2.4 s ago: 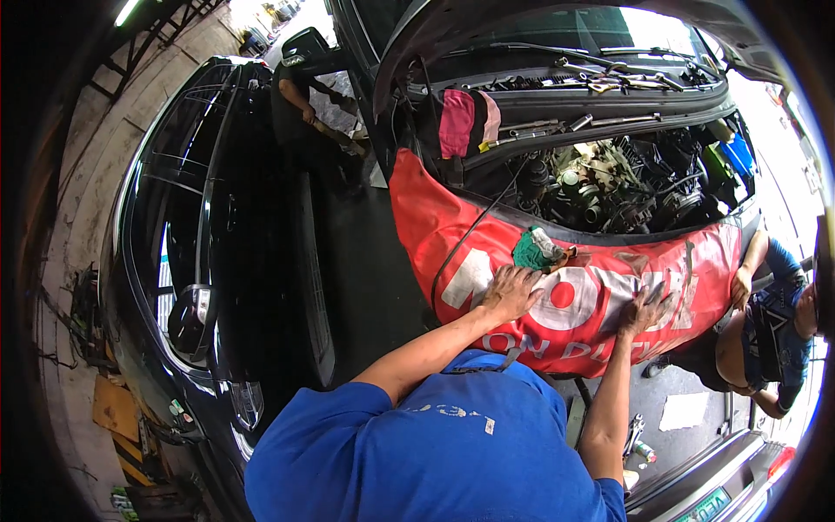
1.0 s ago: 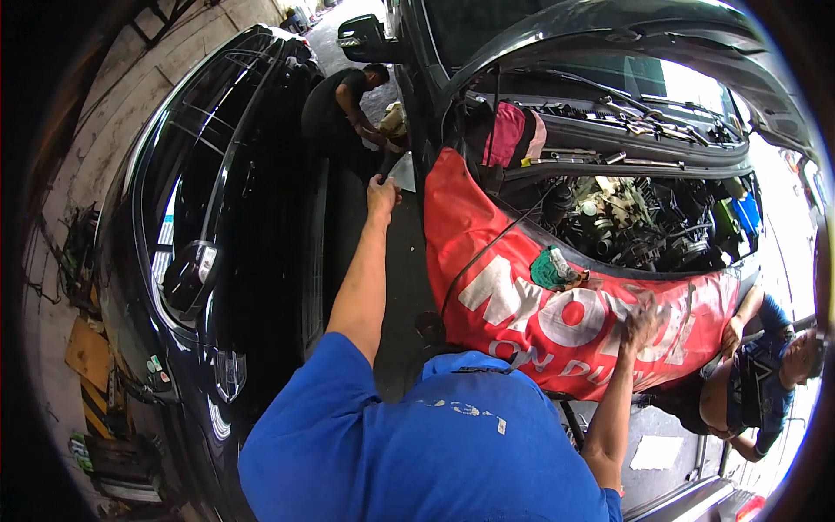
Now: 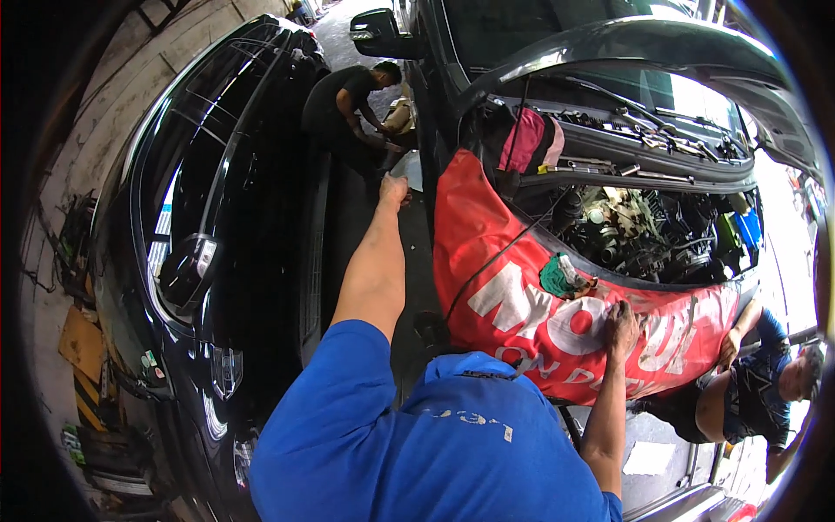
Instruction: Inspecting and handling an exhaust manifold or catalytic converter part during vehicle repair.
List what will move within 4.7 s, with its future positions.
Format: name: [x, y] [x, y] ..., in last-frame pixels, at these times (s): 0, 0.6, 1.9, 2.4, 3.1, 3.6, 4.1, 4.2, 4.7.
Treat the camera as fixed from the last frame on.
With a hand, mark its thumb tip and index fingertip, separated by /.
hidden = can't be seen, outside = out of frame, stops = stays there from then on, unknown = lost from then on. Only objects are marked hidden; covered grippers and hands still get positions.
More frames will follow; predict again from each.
left hand: [407, 176]/[391, 170] [405, 182]/[378, 171] [436, 168]/[425, 153] [553, 299]/[548, 292] [548, 299]/[543, 293] [552, 302]/[545, 298] [551, 301]/[545, 296] [547, 301]/[542, 294] [539, 288]/[534, 286]

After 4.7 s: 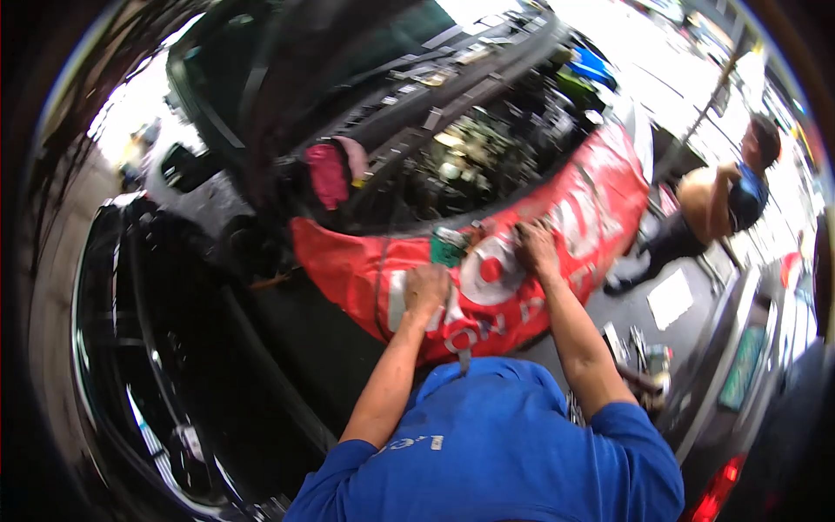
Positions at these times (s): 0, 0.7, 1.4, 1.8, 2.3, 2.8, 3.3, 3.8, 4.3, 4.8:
left hand: [441, 273]/[437, 275] [455, 273]/[450, 271] [456, 272]/[452, 270] [320, 296]/[307, 290] [276, 299]/[277, 296] [256, 261]/[275, 201] [264, 290]/[286, 231] [298, 300]/[317, 275] [242, 287]/[278, 234] [262, 301]/[285, 255]
right hand: [513, 233]/[514, 228] [520, 229]/[522, 225] [521, 228]/[523, 223] [521, 228]/[524, 223] [508, 220]/[508, 214] [361, 296]/[303, 230] [323, 308]/[275, 274] [360, 331]/[332, 295] [319, 320]/[278, 290] [300, 318]/[265, 289]

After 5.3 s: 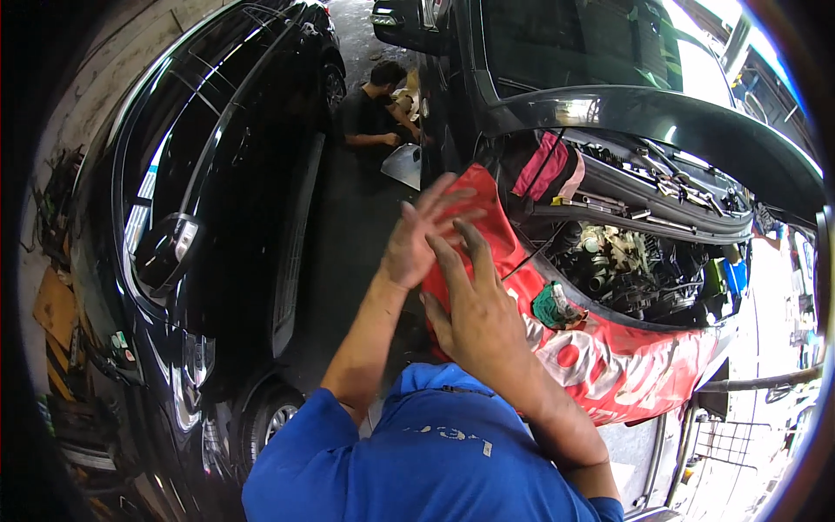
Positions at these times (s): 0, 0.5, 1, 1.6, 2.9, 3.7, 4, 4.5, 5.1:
left hand: [400, 206]/[455, 180] [411, 167]/[411, 165] [409, 148]/[410, 142] [401, 151]/[400, 144] [415, 339]/[409, 338] [418, 338]/[412, 339] [416, 336]/[407, 337] [408, 201]/[407, 206] [398, 325]/[391, 331]
right hand: [435, 297]/[442, 232] [434, 342]/[447, 282] [475, 361]/[494, 313] [480, 375]/[492, 337] [573, 328]/[578, 324] stops

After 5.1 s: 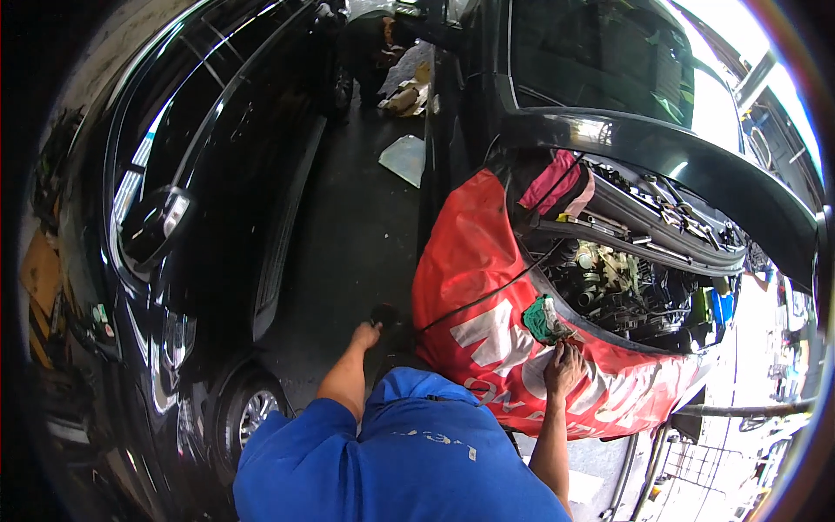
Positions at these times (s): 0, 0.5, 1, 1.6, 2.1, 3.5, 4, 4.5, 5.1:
left hand: [381, 322]/[372, 328] [399, 274]/[391, 268] [496, 265]/[491, 230] unknown
right hand: [561, 344]/[565, 342] [559, 343]/[562, 340] [559, 343]/[561, 341] [559, 343]/[562, 341] [558, 344]/[562, 341] [561, 346]/[564, 344] [559, 341]/[561, 341] [558, 344]/[561, 343] [537, 310]/[589, 270]

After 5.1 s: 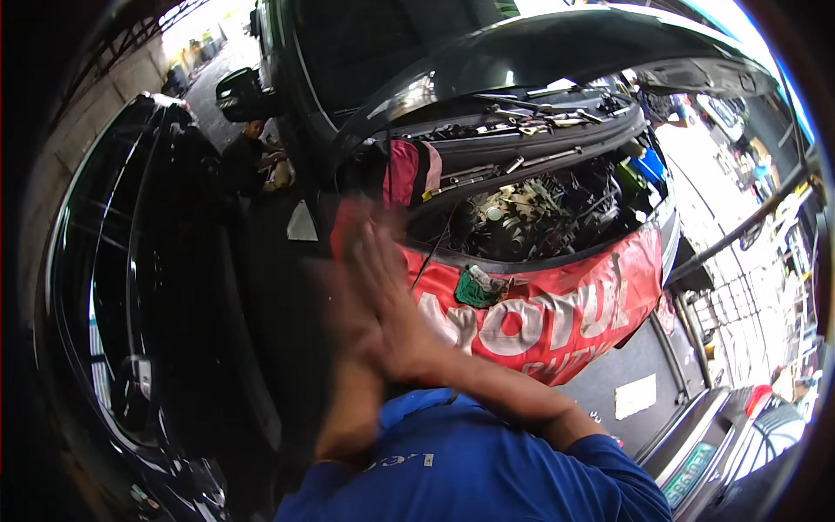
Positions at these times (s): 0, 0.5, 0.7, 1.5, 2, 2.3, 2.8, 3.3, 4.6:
left hand: [229, 281]/[247, 236] [312, 240]/[345, 220] [394, 286]/[402, 280] [465, 303]/[459, 302] [269, 219]/[280, 223] [284, 209]/[288, 212] [278, 204]/[283, 206] [273, 216]/[272, 211] [358, 362]/[360, 364]
right hand: [396, 304]/[416, 241] [404, 318]/[447, 255] [427, 320]/[430, 292] [496, 303]/[499, 294] [512, 300]/[515, 294] stops

